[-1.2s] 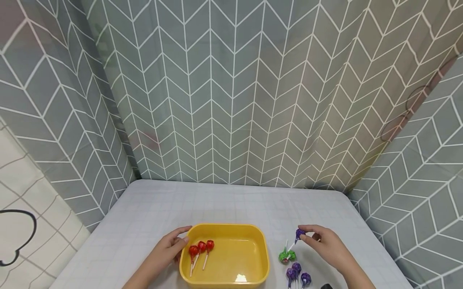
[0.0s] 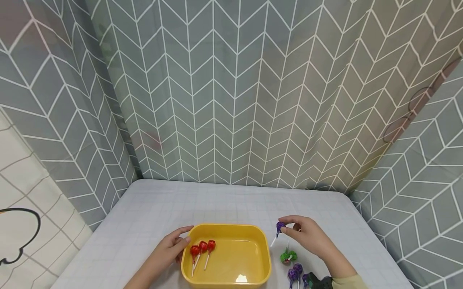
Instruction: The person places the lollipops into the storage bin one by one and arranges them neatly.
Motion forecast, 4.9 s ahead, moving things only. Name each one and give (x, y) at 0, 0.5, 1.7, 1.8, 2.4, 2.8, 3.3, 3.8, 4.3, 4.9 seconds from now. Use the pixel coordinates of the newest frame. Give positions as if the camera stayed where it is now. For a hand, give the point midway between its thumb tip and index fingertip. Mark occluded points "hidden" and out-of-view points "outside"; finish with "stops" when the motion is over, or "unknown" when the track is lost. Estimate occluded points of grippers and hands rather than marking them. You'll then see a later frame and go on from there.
purple lollipop: (280, 228) (269, 227) (249, 227) (248, 227) (239, 228) (231, 228) (226, 231) (224, 235) (221, 237) (220, 241)
right hand: (279, 228) (267, 226) (247, 227) (246, 227) (236, 229) (229, 229) (223, 233) (220, 237) (218, 239) (220, 243)

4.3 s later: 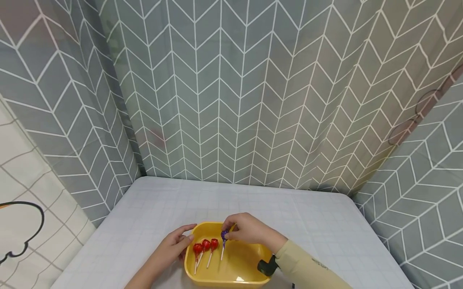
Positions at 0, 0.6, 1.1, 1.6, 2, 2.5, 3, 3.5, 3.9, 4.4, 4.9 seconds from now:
purple lollipop: (224, 236) (224, 240) (222, 242) (221, 244) (221, 245) (220, 246) stops
right hand: (222, 238) (224, 242) (223, 244) (222, 246) (221, 248) (220, 249) (220, 250) (220, 249) (220, 250) (219, 249) (221, 241)

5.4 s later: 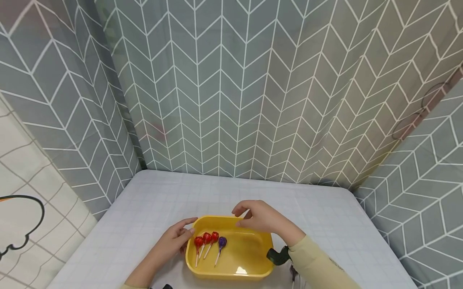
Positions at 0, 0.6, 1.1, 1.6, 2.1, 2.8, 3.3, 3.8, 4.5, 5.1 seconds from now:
purple lollipop: hidden (310, 274) (310, 274) (310, 274) (310, 274) (310, 274) (310, 274) (309, 275) (314, 272) (313, 257)
right hand: (233, 222) (255, 219) (268, 226) (285, 238) (295, 252) (307, 269) (309, 277) (308, 278) (310, 274) (311, 259)

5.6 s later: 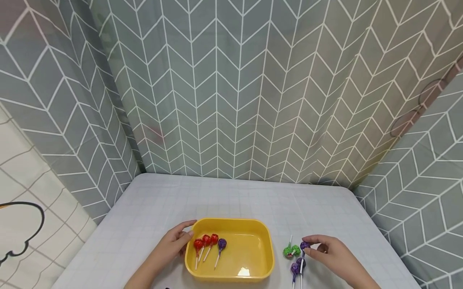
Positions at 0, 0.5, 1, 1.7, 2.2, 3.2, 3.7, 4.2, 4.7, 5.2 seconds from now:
purple lollipop: (305, 247) (299, 242) (291, 238) (280, 233) (272, 232) (259, 230) (252, 229) (245, 230) (239, 230) (236, 229)
right hand: (303, 249) (298, 244) (289, 239) (278, 235) (270, 233) (257, 231) (250, 231) (242, 231) (236, 232) (234, 232)

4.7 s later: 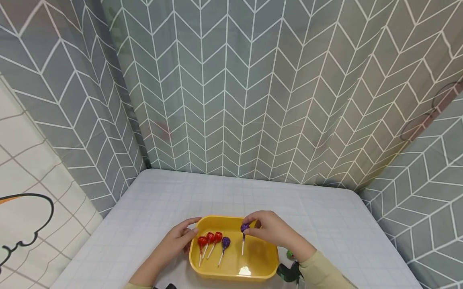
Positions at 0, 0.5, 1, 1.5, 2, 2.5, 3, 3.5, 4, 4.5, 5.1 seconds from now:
purple lollipop: (245, 230) (242, 229) (239, 228) (236, 230) (233, 231) (233, 233) (231, 235) (232, 236) stops
right hand: (242, 232) (239, 232) (236, 231) (232, 232) (230, 236) (230, 237) (229, 240) (230, 241) (229, 242) (230, 241) (231, 233)

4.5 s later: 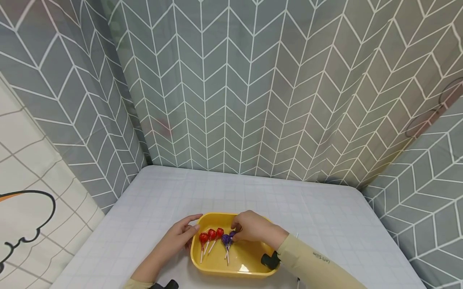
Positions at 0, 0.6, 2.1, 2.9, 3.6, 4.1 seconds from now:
right hand: (231, 238) (233, 230) (266, 218) (290, 228) (304, 245) (306, 257)

